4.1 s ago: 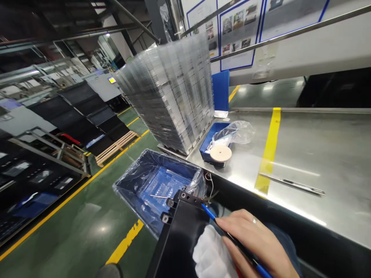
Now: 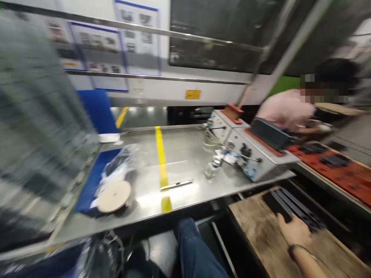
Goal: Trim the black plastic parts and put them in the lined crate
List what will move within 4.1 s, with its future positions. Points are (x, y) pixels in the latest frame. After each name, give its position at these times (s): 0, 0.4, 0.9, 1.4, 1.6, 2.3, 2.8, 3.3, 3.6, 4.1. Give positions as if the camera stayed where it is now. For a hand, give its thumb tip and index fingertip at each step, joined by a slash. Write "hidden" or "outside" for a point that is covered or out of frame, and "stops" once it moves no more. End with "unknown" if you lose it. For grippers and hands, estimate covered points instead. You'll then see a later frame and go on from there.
black plastic housing: (277, 207) (288, 209) (260, 213) (230, 218) (203, 232) outside outside outside outside outside
metal utility knife: (177, 185) (177, 185) (177, 185) (177, 185) (177, 185) (187, 201) (198, 219) outside (183, 260) outside

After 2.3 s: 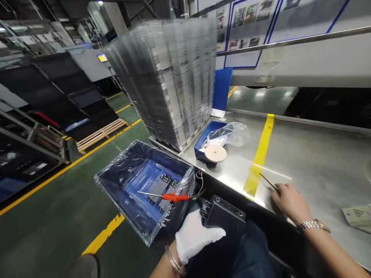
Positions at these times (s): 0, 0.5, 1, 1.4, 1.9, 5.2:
black plastic housing: (221, 234) (215, 240) (208, 227) (199, 219) (195, 219) (223, 269)
metal utility knife: (279, 200) (288, 225) (247, 236) (266, 223) outside (239, 246)
left hand: (225, 236)/(220, 217) (208, 202)/(218, 211) (199, 202)/(209, 210) (190, 193)/(202, 197) (181, 197)/(189, 195) (219, 220)/(226, 235)

